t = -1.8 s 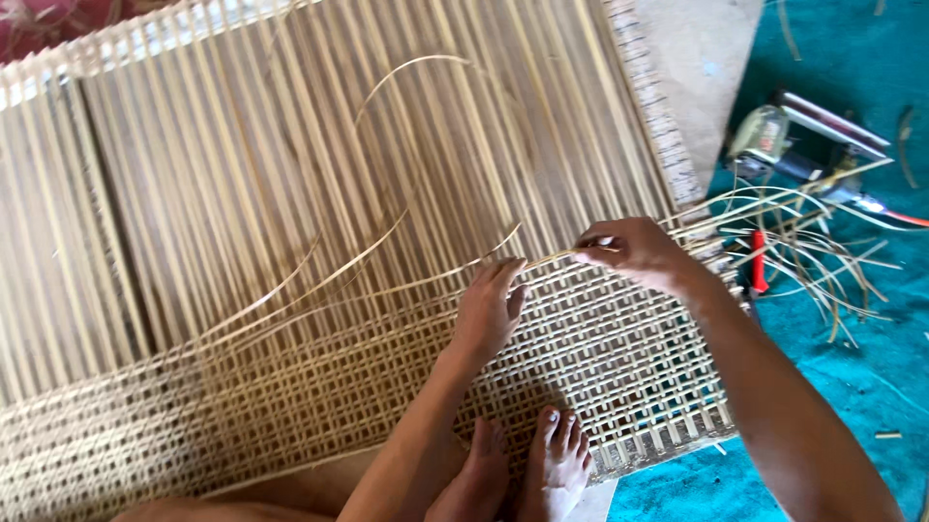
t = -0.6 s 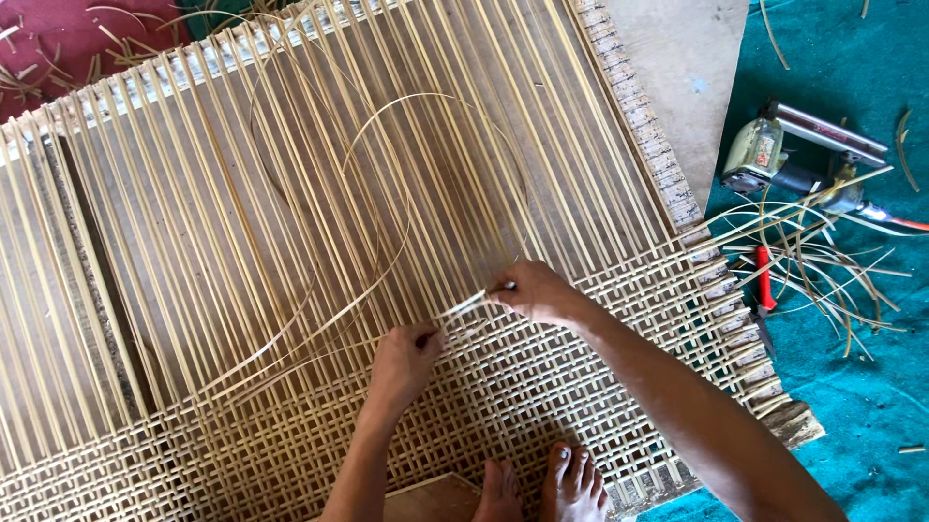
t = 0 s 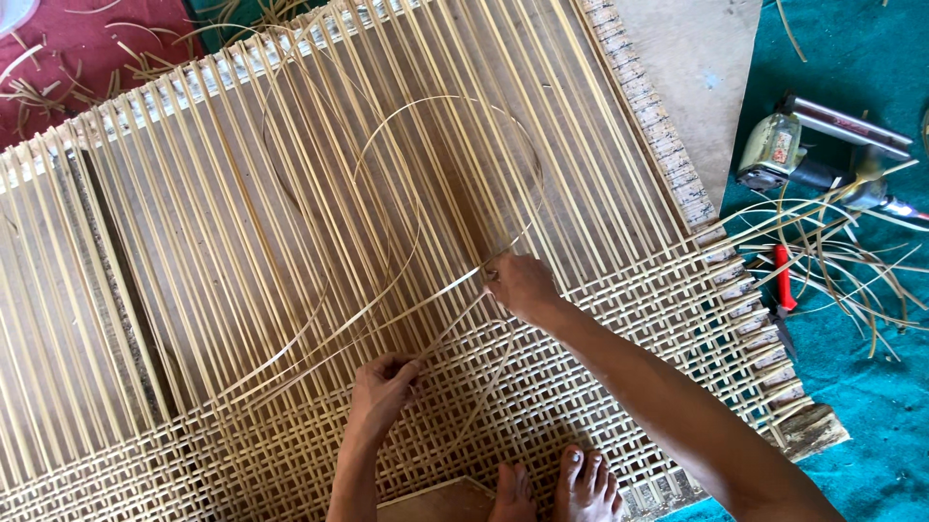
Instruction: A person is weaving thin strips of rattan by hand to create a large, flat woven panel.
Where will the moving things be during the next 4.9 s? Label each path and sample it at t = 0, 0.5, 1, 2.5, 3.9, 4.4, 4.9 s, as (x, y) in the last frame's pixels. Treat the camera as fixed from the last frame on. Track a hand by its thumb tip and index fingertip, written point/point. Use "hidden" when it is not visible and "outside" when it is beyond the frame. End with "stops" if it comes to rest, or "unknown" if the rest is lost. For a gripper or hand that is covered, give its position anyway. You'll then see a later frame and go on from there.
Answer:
thin rattan strip: (453, 323) (465, 316) (475, 306) (488, 289) (512, 277) (522, 278) (531, 273)
left hand: (417, 360)/(425, 368) (431, 356)/(432, 363) (429, 350)/(425, 349) (442, 329)/(439, 327) (462, 313)/(439, 291) (469, 321)/(465, 325) (473, 314)/(469, 317)
right hand: (486, 286)/(487, 278) (503, 277)/(505, 274) (523, 274)/(526, 272) (542, 264)/(544, 262) (566, 245)/(570, 239) (587, 240)/(591, 236) (599, 232)/(601, 231)

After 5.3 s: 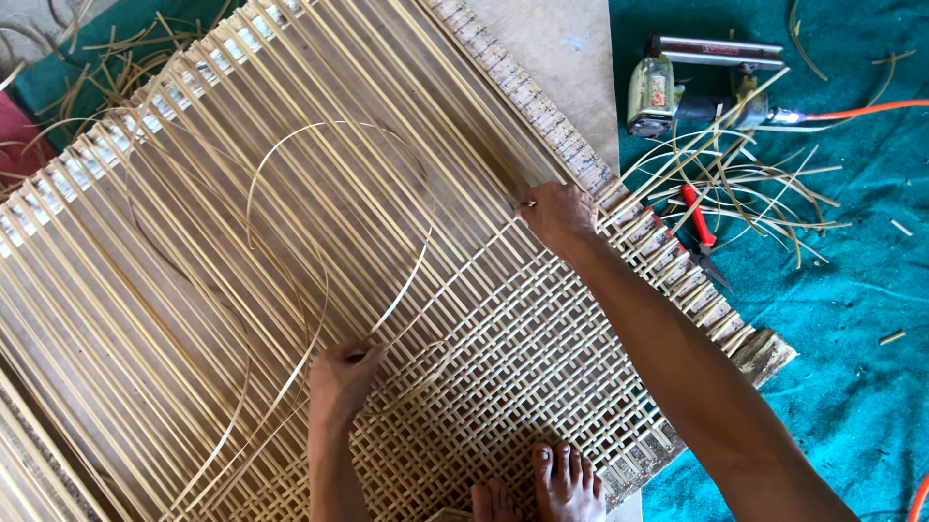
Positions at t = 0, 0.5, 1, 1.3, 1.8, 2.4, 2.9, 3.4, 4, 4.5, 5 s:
thin rattan strip: (451, 280) (458, 274) (471, 264) (482, 251) (481, 254) (481, 254) (514, 233) (522, 242) (505, 263) (531, 245) (498, 279)
left hand: (390, 346)/(385, 350) (386, 349)/(382, 348) (395, 344)/(391, 346) (402, 335)/(398, 333) (384, 352)/(385, 357) (393, 344)/(389, 346) (471, 345)/(463, 348) (438, 328)/(432, 325) (440, 355)/(440, 321) (434, 356)/(448, 326) (468, 307)/(480, 290)
right hand: (519, 209)/(525, 203) (530, 200)/(539, 193) (547, 190)/(554, 182) (569, 182)/(571, 175) (578, 195)/(573, 168) (566, 176)/(576, 166) (608, 169)/(616, 168) (589, 374)/(594, 370) (554, 224)/(547, 202) (487, 309)/(466, 300) (518, 258)/(498, 263)

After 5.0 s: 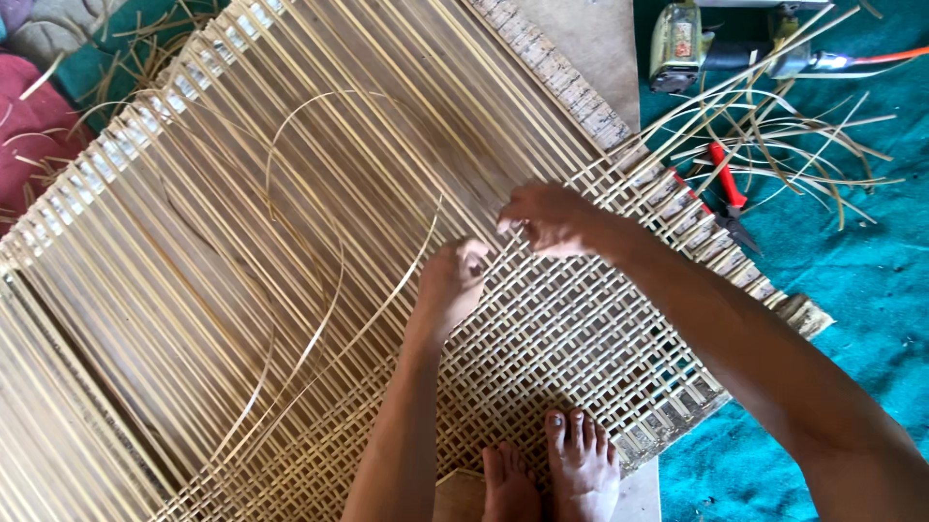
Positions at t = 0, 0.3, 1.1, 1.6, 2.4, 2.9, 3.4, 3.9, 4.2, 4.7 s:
thin rattan strip: (505, 249) (520, 228) (537, 230) (583, 183) (594, 181) (588, 184) (604, 170) (600, 174) (579, 192) (545, 225)
left hand: (475, 278)/(487, 262) (498, 264)/(500, 242) (507, 264)/(516, 248) (561, 226)/(562, 176) (569, 221)/(575, 206) (559, 232)/(565, 194) (559, 233)/(566, 192) (561, 240)/(566, 195) (555, 243)/(567, 201) (511, 272)/(519, 232)
right hand: (526, 228)/(505, 234) (558, 213)/(534, 212) (573, 197)/(555, 199) (613, 193)/(587, 158) (621, 171)/(600, 152) (622, 169)/(602, 151) (654, 134)/(644, 136) (636, 152)/(621, 141) (603, 185)/(592, 179) (583, 207)/(566, 202)

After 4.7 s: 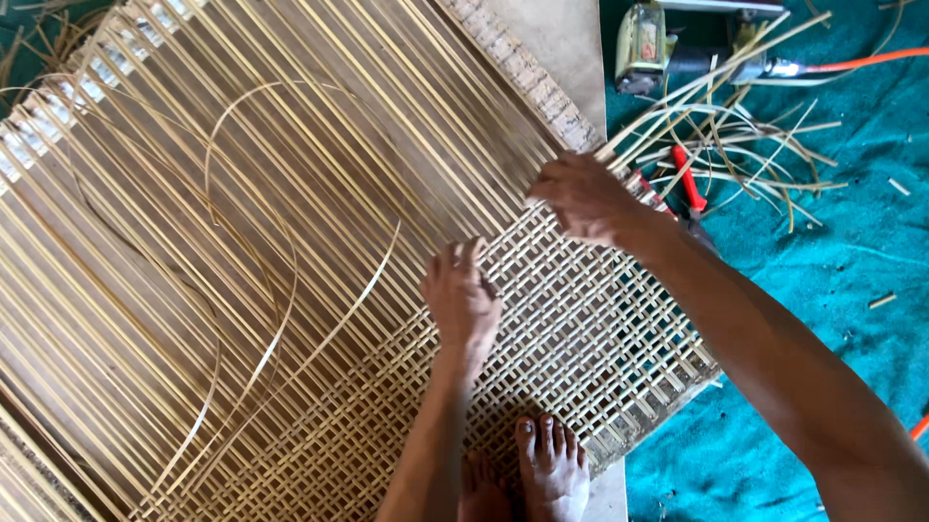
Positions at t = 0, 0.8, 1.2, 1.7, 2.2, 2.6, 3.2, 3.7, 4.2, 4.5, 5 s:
thin rattan strip: (511, 228) (462, 275) (464, 276) (495, 243) (515, 229) (526, 215) (497, 239) (417, 314) (399, 331) (365, 368) hidden
left hand: (477, 276)/(485, 235) (430, 335)/(438, 302) (455, 321)/(459, 292) (475, 288)/(483, 268) (495, 265)/(505, 253) (500, 274)/(511, 258) (476, 295)/(470, 256) (394, 358)/(388, 332) (376, 390)/(380, 366) (306, 436)/(309, 414) (332, 438)/(315, 402)
right hand: (549, 209)/(533, 203) (521, 249)/(490, 243) (509, 277)/(483, 275) (545, 252)/(520, 236) (561, 237)/(537, 220) (585, 209)/(562, 200) (549, 225)/(517, 212) (464, 277)/(443, 279) (454, 314)/(429, 304) (449, 347)/(430, 342) (343, 403)/(333, 394)

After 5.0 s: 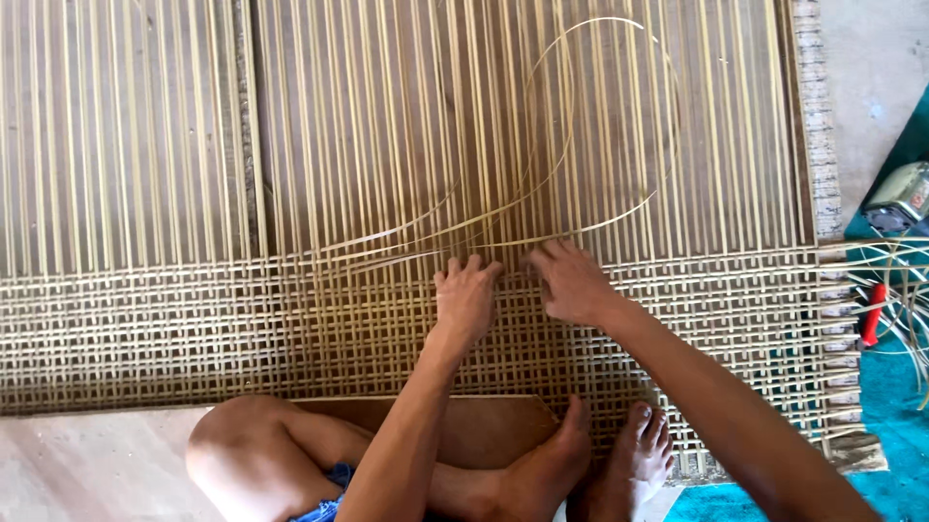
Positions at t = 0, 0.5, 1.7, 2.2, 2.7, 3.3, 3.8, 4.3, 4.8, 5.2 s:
long curved rattan strip: (573, 232) (573, 232) (573, 232) (573, 232) (526, 255) (613, 262) (645, 277) (323, 313) (444, 298) (399, 264)
left hand: (490, 311)/(498, 276) (431, 304)/(445, 287) (415, 347)/(419, 340) (350, 317)/(352, 300) (334, 314)/(332, 290) (362, 294)/(363, 274) (498, 425)/(497, 409) (207, 442)/(199, 424) (364, 334)/(361, 337) (337, 281)/(344, 275)
right hand: (547, 288)/(538, 277) (537, 293)/(532, 280) (587, 285)/(579, 269) (574, 270)/(572, 260) (508, 263)/(499, 267) (825, 290)/(808, 282) (803, 324)/(791, 323) (645, 279)/(637, 276) (473, 296)/(471, 288) (402, 272)/(412, 266)

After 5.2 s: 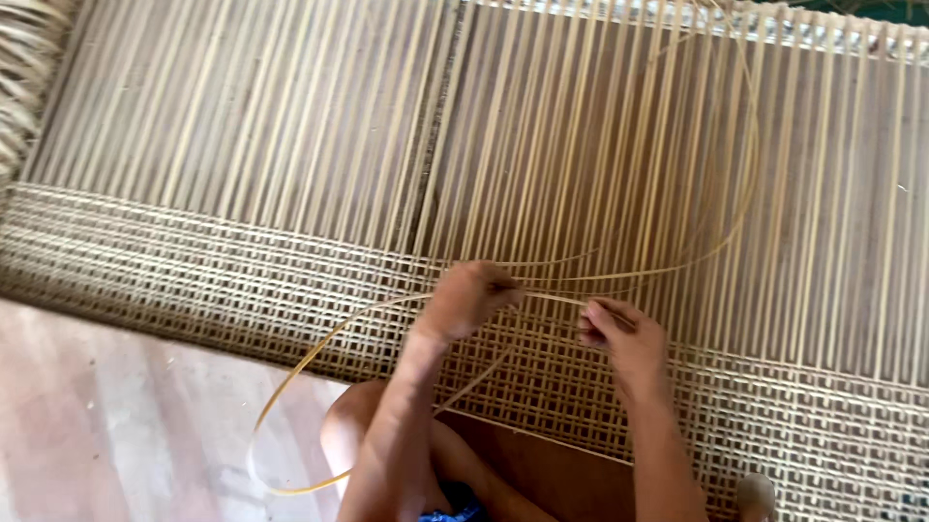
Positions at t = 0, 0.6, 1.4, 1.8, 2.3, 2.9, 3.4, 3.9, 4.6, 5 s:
long curved rattan strip: (549, 296) (474, 294) (483, 291) (486, 291) (509, 289) (519, 291) (525, 290) (545, 290) (549, 288) (564, 288)
left hand: (526, 299)/(527, 295) (447, 302)/(447, 302) (448, 299)/(450, 302) (446, 302)/(447, 301) (465, 302)/(463, 301) (463, 303)/(461, 302) (463, 301)/(461, 299) (474, 297)/(472, 291) (476, 291)/(472, 288) (484, 295)/(479, 288)
right hand: (582, 307)/(583, 304) (512, 289)/(505, 293) (528, 283)/(534, 282) (543, 286)/(547, 288) (567, 287)/(570, 290) (597, 288)/(605, 291) (621, 290)/(626, 292) (645, 288)/(651, 294) (672, 290)/(685, 291) (690, 290)/(702, 291)

